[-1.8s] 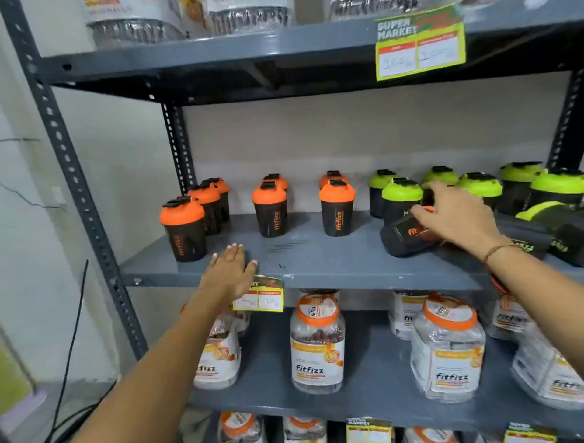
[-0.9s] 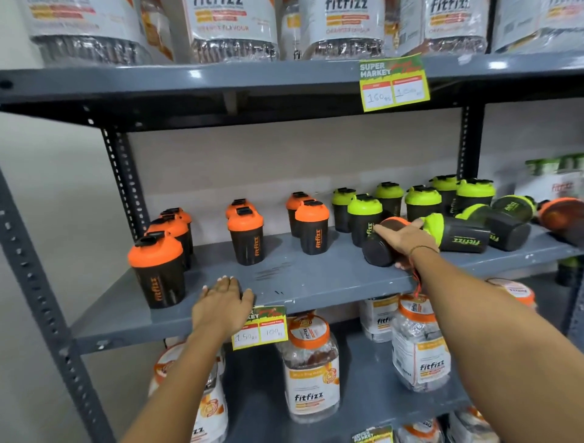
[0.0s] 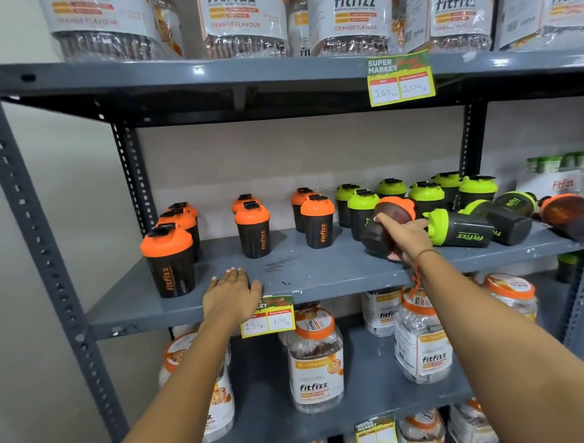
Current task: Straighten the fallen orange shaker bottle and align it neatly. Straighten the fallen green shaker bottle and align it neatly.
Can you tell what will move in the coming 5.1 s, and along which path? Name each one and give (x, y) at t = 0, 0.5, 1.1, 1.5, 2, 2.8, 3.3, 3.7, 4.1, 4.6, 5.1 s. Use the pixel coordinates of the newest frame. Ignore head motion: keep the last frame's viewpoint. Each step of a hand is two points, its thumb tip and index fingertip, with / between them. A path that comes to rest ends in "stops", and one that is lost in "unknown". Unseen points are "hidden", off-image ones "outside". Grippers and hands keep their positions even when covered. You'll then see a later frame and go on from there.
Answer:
black shaker bottle with orange lid: (387, 226) (299, 217) (259, 249) stops
black shaker bottle with green lid: (459, 229) (459, 229) (459, 229) (459, 229) (459, 229) (420, 220) (390, 229) stops
black shaker bottle with green lid and carry loop: (500, 222) (500, 222) (500, 222) (500, 222) (500, 222) (500, 222) (500, 222) (500, 222) (489, 223) (465, 209) (457, 220)
left hand: (255, 280)/(241, 273) (240, 287)/(230, 279) (237, 287)/(229, 279) (232, 283)/(236, 295) (338, 265)/(332, 269) (352, 260)/(335, 249) stops
right hand: (371, 214)/(403, 224) (277, 234)/(308, 215) (232, 261)/(274, 247) (259, 251)/(293, 231) (387, 234)/(398, 211) (414, 227)/(412, 200) (390, 237)/(387, 211) (444, 200)/(454, 183) (468, 232)/(487, 207) (459, 203)/(457, 198) (455, 230)/(454, 206)

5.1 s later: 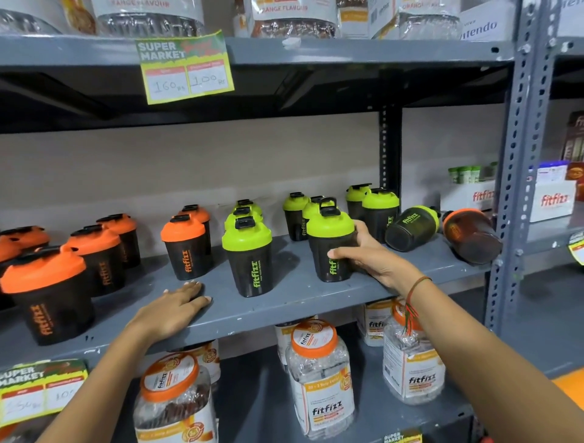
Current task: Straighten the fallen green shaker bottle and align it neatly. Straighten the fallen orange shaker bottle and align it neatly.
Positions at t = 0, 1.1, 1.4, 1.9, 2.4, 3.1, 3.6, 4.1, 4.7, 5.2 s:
black shaker bottle with green lid: (412, 228) (407, 229) (413, 211) (395, 230) stops
smoky shaker bottle with orange lid: (472, 236) (472, 236) (472, 236) (472, 236) (472, 236) (454, 235) (430, 161) (195, 185) (163, 273) (158, 275)
left hand: (205, 295)/(200, 279) (203, 297)/(202, 279) (204, 297)/(203, 279) (204, 296)/(202, 279) (204, 297)/(201, 280) (205, 294)/(202, 278) (203, 298)/(196, 298) (144, 326)/(141, 308) (141, 323)/(140, 303) (88, 317)/(98, 295)
right hand: (328, 256)/(336, 225) (391, 216)/(426, 206) (386, 217)/(446, 190) (374, 241)/(409, 201) (442, 185)/(463, 175) (437, 242)/(464, 213) (404, 165)/(457, 142) (168, 194)/(216, 149) (142, 291)/(181, 246) (140, 297)/(200, 237)

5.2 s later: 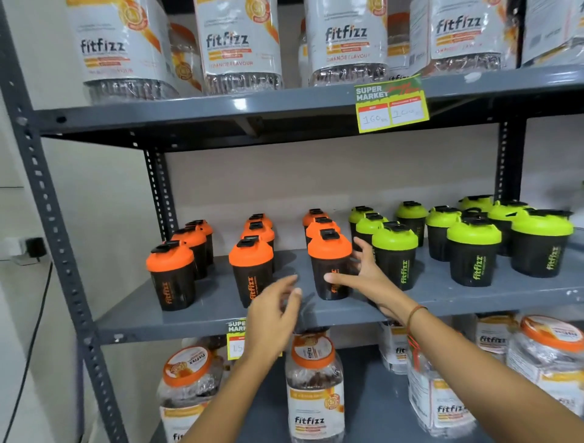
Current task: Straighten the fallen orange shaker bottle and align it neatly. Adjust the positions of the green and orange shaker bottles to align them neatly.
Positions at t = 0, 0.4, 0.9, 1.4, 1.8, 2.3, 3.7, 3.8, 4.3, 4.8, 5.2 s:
left hand: (298, 290)/(297, 274) (267, 300)/(221, 260) (269, 296)/(250, 275) (269, 295)/(251, 276) (234, 286)/(215, 271) (191, 301)/(140, 275) (192, 303)/(160, 282) (175, 284)/(136, 279) (357, 269)/(347, 243) (425, 272)/(373, 249) (426, 274)/(389, 261)
right hand: (325, 280)/(351, 237) (327, 286)/(340, 253) (328, 293)/(334, 262) (329, 293)/(338, 256) (334, 269)/(361, 237) (239, 295)/(280, 249) (241, 295)/(268, 264) (240, 295)/(268, 256) (371, 250)/(385, 230) (459, 263)/(497, 230) (465, 273)/(467, 245)

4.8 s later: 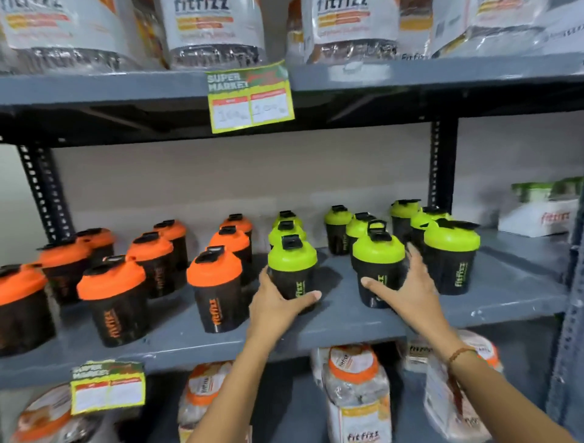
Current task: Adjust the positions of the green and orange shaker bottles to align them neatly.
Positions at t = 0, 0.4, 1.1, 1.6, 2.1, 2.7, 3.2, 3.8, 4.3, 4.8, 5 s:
black shaker bottle with green lid: (451, 257) (451, 257) (451, 257) (451, 257) (449, 257) (466, 256) (471, 250) stops
left hand: (321, 295)/(275, 265) (321, 298)/(289, 280) (327, 294)/(263, 258) (372, 314)/(361, 288) (363, 302)/(351, 283) (362, 302)/(353, 283) (364, 302)/(353, 282) (367, 302)/(354, 279) (367, 300)/(354, 278) (367, 298)/(357, 272) (367, 298)/(358, 272)
right hand: (362, 282)/(407, 243) (365, 295)/(376, 259) (375, 301)/(376, 255) (447, 242)/(447, 231) (433, 276)/(456, 237) (444, 275)/(474, 247) (470, 180)/(488, 162) (357, 237)/(356, 219) (364, 193)/(371, 180) (423, 231)/(420, 208) (428, 231)/(424, 210)

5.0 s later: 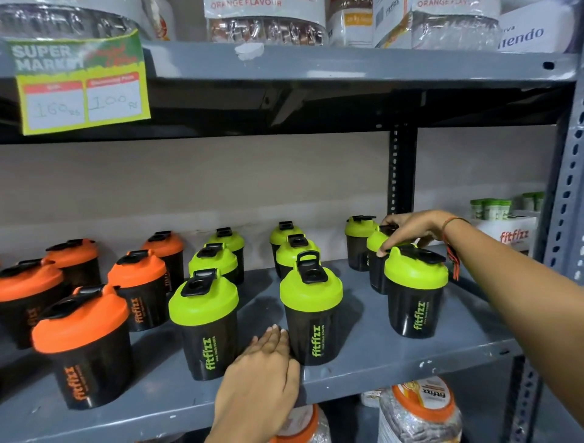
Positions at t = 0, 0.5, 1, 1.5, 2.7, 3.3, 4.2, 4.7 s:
black shaker bottle with orange lid: (86, 347) (86, 347) (86, 347) (86, 347) (86, 347) (86, 347) outside (10, 343)
black shaker bottle with green lid and carry loop: (312, 311) (312, 311) (312, 311) (312, 312) (319, 315) (325, 312) (307, 320) (307, 320)
black shaker bottle with green lid: (415, 292) (415, 292) (436, 292) (435, 291) (423, 285) stops
left hand: (294, 349)/(290, 311) (293, 350)/(288, 320) (294, 351)/(289, 323) (332, 368)/(297, 312) (234, 368)/(159, 313) (233, 364)/(202, 329) outside outside
right hand: (378, 255)/(377, 229) (466, 248)/(462, 237) (413, 321)/(437, 281) (417, 323)/(434, 278) (314, 342)/(352, 285) (309, 352)/(329, 297) (26, 403)/(136, 317) (53, 401)/(120, 351)

